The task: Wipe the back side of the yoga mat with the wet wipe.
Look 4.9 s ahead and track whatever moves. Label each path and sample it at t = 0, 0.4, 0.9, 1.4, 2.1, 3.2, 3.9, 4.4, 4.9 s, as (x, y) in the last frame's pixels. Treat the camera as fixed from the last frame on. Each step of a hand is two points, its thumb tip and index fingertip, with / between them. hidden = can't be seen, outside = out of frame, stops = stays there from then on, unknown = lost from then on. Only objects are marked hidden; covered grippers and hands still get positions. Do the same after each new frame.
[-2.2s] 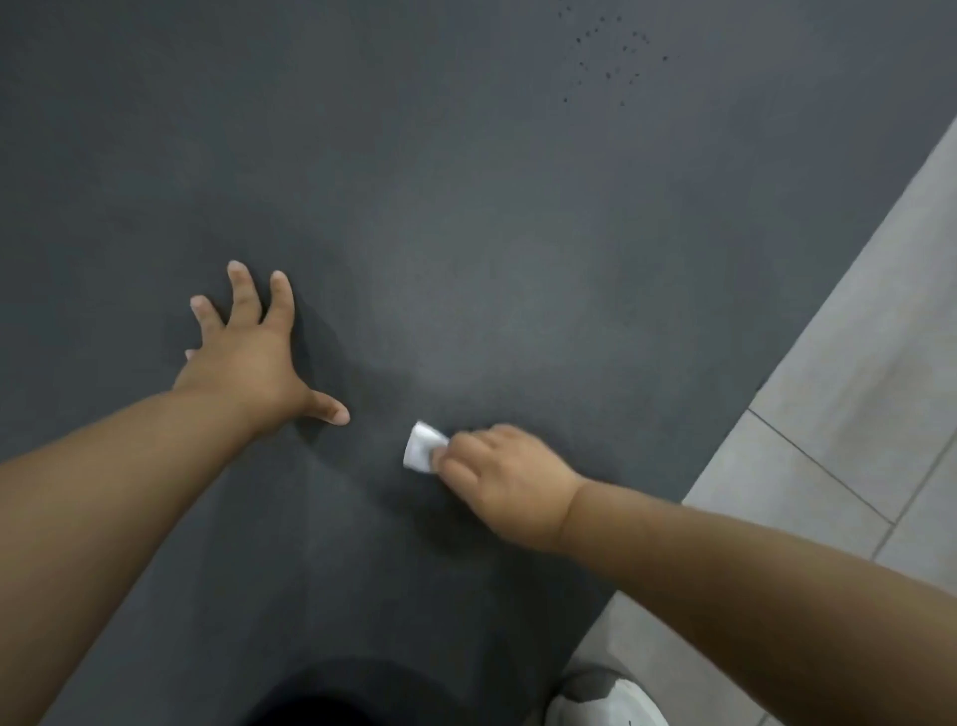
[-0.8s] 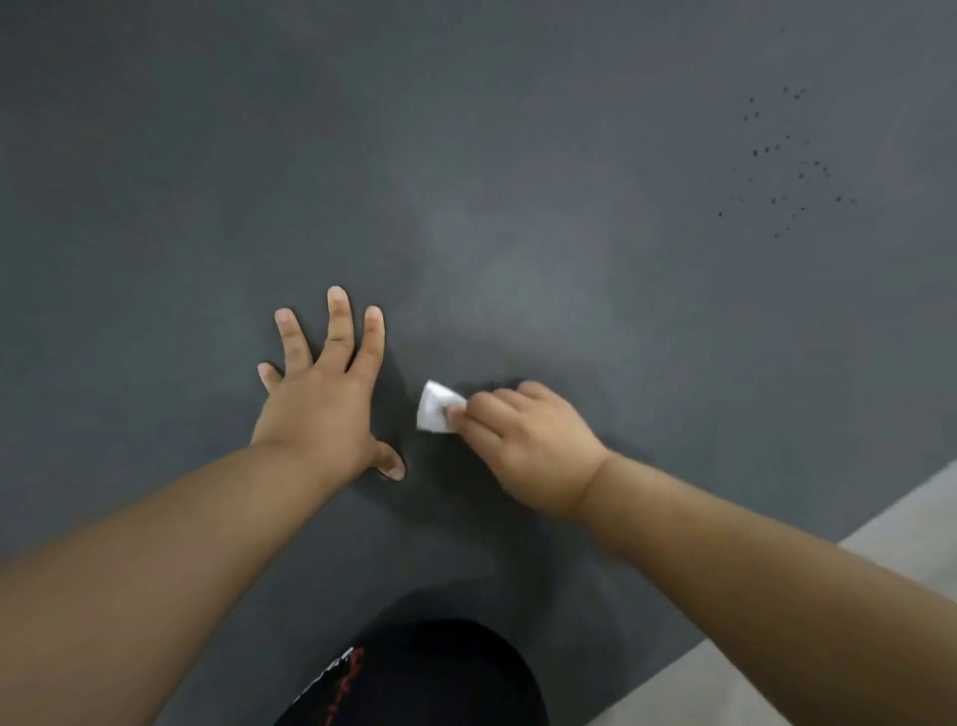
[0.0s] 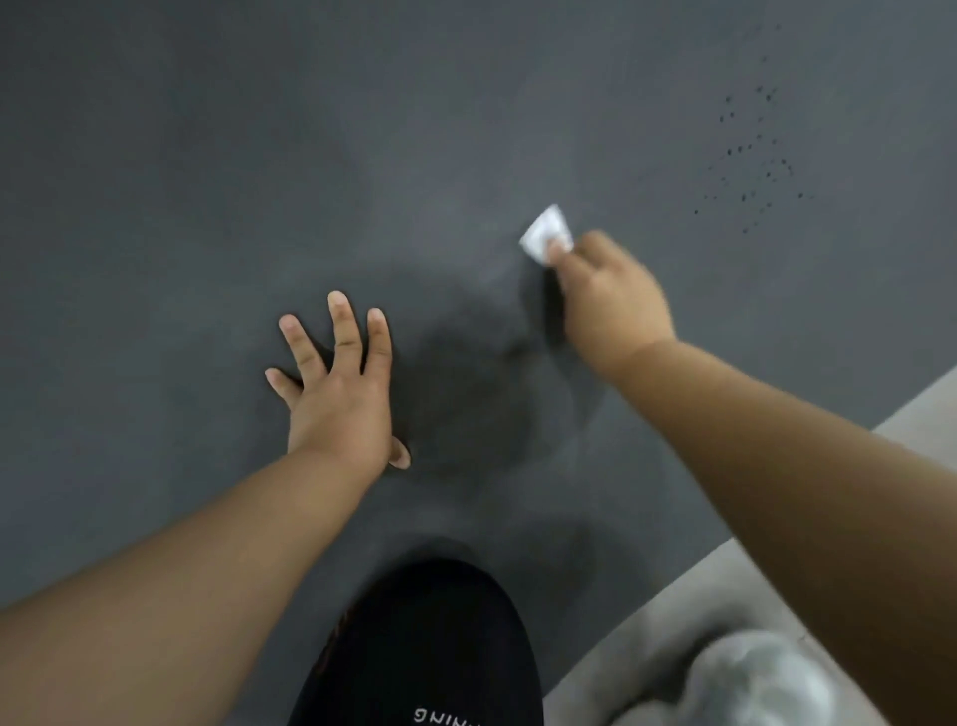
white wet wipe: (546, 235) (472, 367) (757, 293) (853, 331) (897, 363) (779, 266) (905, 89) (822, 47) (754, 33)
left hand: (415, 450)/(372, 306) (406, 456)/(372, 306) (493, 421)/(478, 329) (584, 443)/(551, 338) (633, 448)/(616, 352) (617, 366)/(582, 256) (613, 338)/(561, 179) stops
right hand: (570, 276)/(561, 248) (516, 388)/(501, 379) (762, 332)/(747, 317) (858, 364)/(849, 368) (893, 395)/(881, 391) (789, 284)/(785, 307) (900, 135)/(888, 135) (828, 96)/(817, 85) (774, 70)/(760, 54)

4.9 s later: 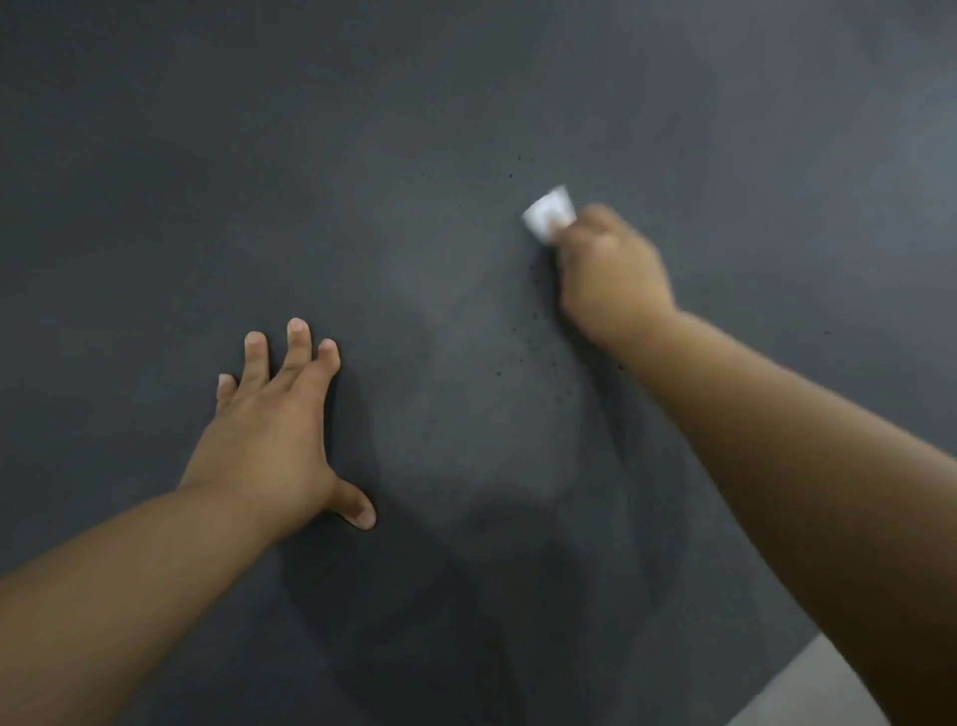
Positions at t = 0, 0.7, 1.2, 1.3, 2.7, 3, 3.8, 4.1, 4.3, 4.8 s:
white wet wipe: (549, 214) (728, 275) (866, 362) (843, 388) (722, 399) (897, 295) (685, 289) (801, 139) (737, 155) (771, 107)
left hand: (389, 519)/(332, 324) (379, 519)/(326, 332) (645, 475)/(616, 307) (671, 483)/(650, 317) (671, 476)/(638, 331) (668, 377)/(635, 289) (610, 338)/(568, 205) (610, 338)/(570, 198) (612, 336)/(572, 190) (610, 337)/(546, 187)
right hand: (572, 246)/(564, 233) (740, 330)/(731, 305) (871, 405)/(857, 399) (848, 435)/(835, 419) (766, 440)/(732, 422) (906, 333)/(895, 325) (725, 319)/(697, 302) (818, 169)/(804, 161) (758, 197)/(735, 175) (778, 139)/(766, 119)

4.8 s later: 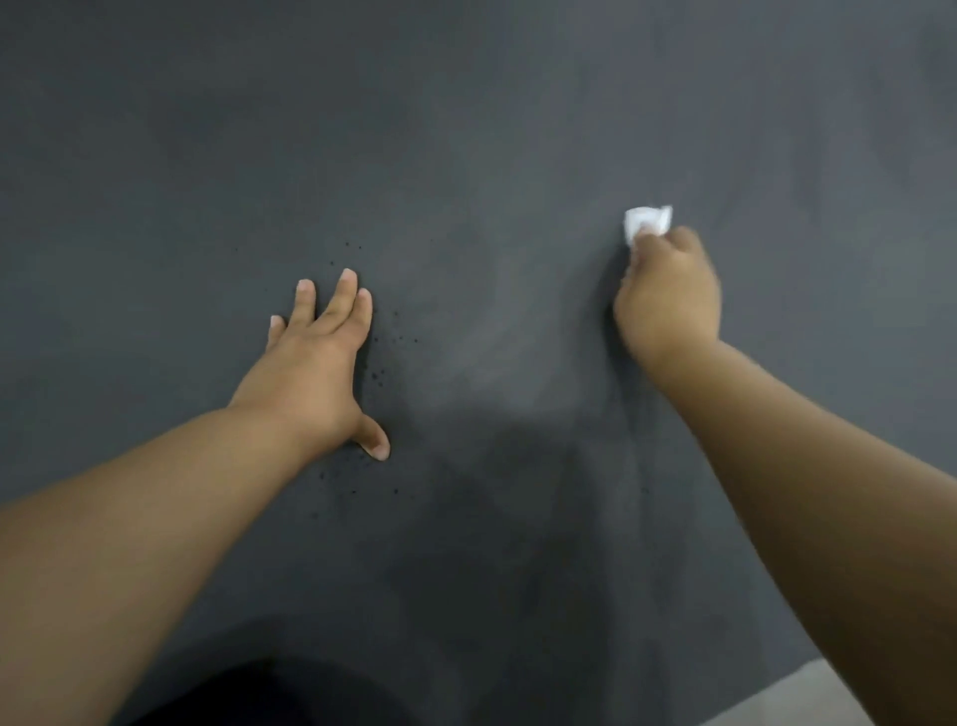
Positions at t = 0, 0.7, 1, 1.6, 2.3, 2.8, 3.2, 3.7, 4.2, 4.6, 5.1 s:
white wet wipe: (648, 223) (422, 324) (737, 260) (858, 376) (836, 451) outside (813, 487) (691, 458) (650, 423) (945, 352) (918, 265)
left hand: (395, 452)/(366, 279) (390, 454)/(364, 279) (382, 448)/(366, 286) (618, 494)/(614, 346) (608, 495)/(610, 343) (605, 493)/(609, 344) (624, 468)/(593, 364) (612, 363)/(617, 213) (619, 365)/(621, 214) stops
right hand: (646, 261)/(646, 233) (466, 378)/(439, 340) (752, 305)/(747, 262) (864, 420)/(849, 405) (836, 506)/(826, 474) outside (835, 529)/(822, 490) (729, 488)/(690, 472) (682, 459)/(651, 441) (943, 387)/(937, 369) (923, 303)/(911, 298)

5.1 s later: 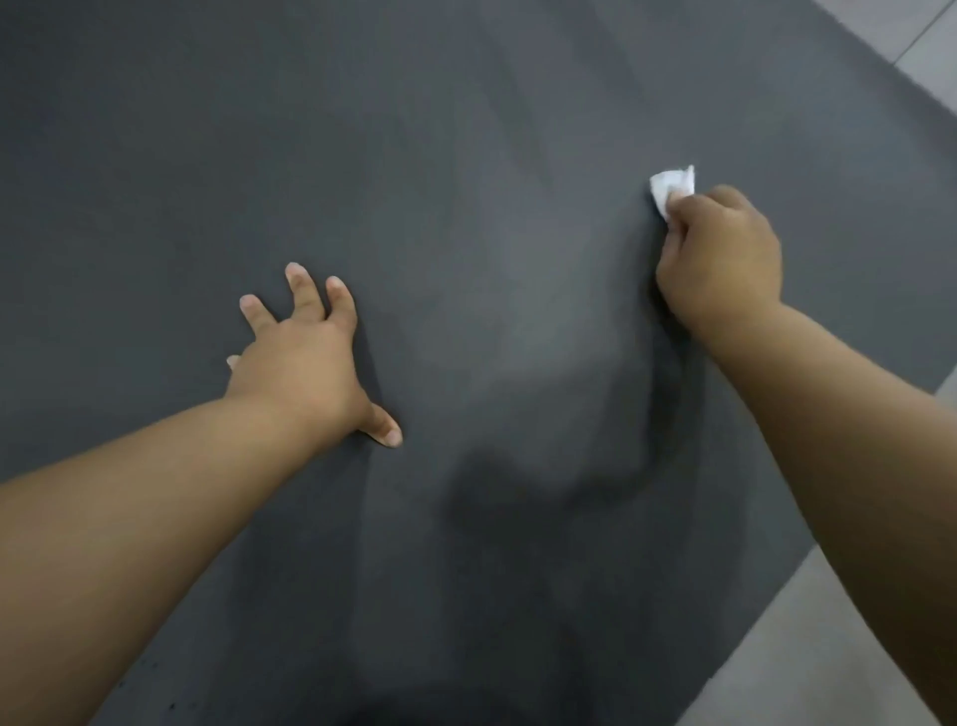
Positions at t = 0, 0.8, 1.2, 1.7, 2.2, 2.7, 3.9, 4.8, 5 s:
white wet wipe: (671, 189) (413, 282) (553, 92) (577, 170) (567, 280) (600, 386) (773, 411) (709, 216) (763, 105)
left hand: (404, 441)/(339, 274) (405, 434)/(313, 267) (407, 428)/(318, 264) (405, 427)/(318, 267) (397, 430)/(313, 269) (557, 379)/(487, 283) (668, 370)/(608, 288) (617, 252)/(540, 162) (600, 253)/(498, 132)
right hand: (691, 228)/(685, 222) (454, 322)/(425, 299) (570, 137)/(558, 101) (594, 209)/(587, 165) (628, 309)/(590, 286) (668, 417)/(623, 380) (832, 428)/(781, 407) (738, 270)/(709, 210) (798, 133)/(764, 98)

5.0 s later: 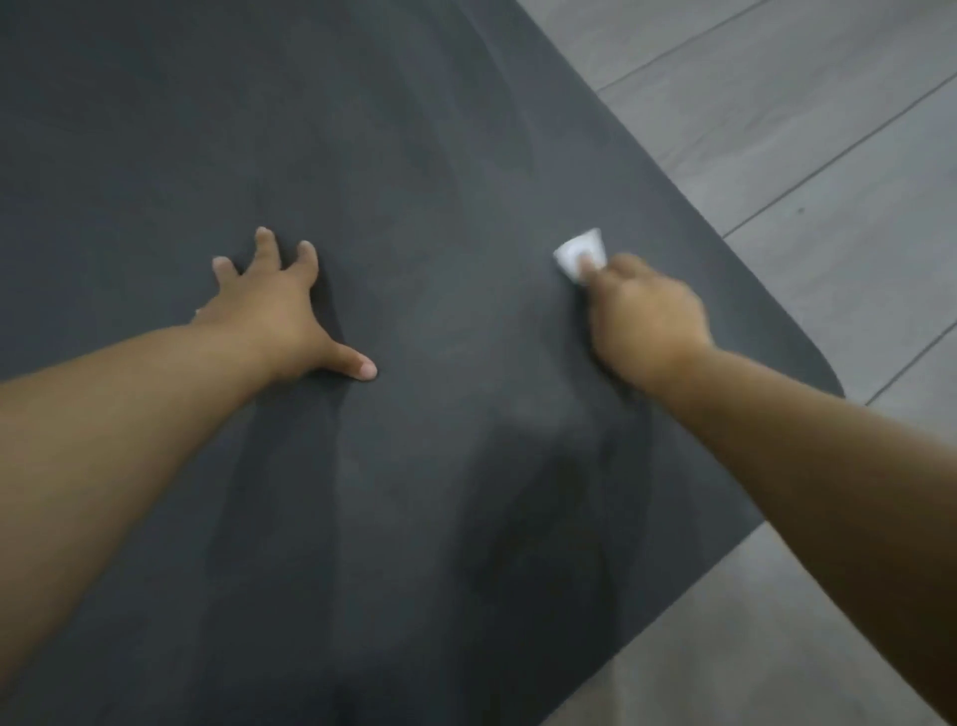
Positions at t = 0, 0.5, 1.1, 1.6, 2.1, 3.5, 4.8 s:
white wet wipe: (580, 254) (451, 297) (563, 137) (616, 160) (597, 132) (744, 305) (755, 424)
left hand: (379, 373)/(307, 235) (383, 368)/(309, 232) (384, 369)/(310, 234) (426, 352)/(344, 219) (451, 353)/(370, 210) (510, 386)/(465, 286) (537, 399)/(529, 334)
right hand: (607, 288)/(586, 247) (493, 328)/(467, 308) (574, 158)/(574, 134) (623, 181)/(632, 140) (612, 143)/(617, 136) (756, 310)/(757, 294) (758, 434)/(770, 437)

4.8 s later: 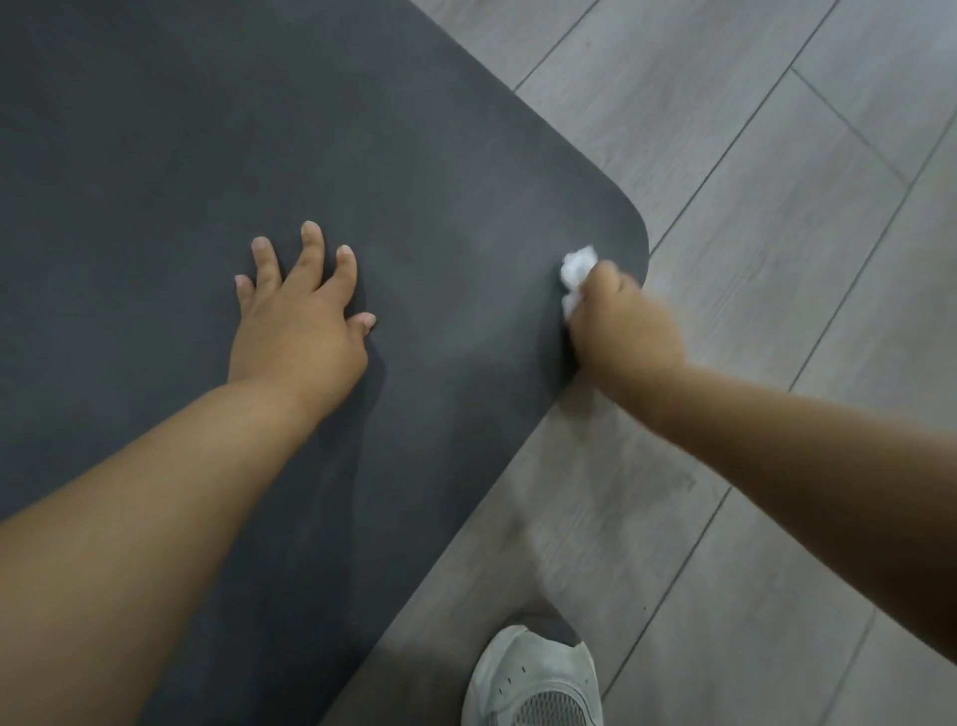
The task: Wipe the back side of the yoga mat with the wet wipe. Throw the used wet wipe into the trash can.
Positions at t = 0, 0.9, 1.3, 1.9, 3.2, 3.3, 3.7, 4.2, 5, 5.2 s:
white wet wipe: (577, 274) (571, 301) (497, 332) (443, 399) hidden hidden hidden hidden hidden hidden
left hand: (362, 302)/(339, 238) (330, 424)/(274, 333) stops
right hand: (578, 281)/(595, 283) (584, 313)/(585, 301) (492, 366)/(499, 384) (450, 436)/(448, 426) unknown

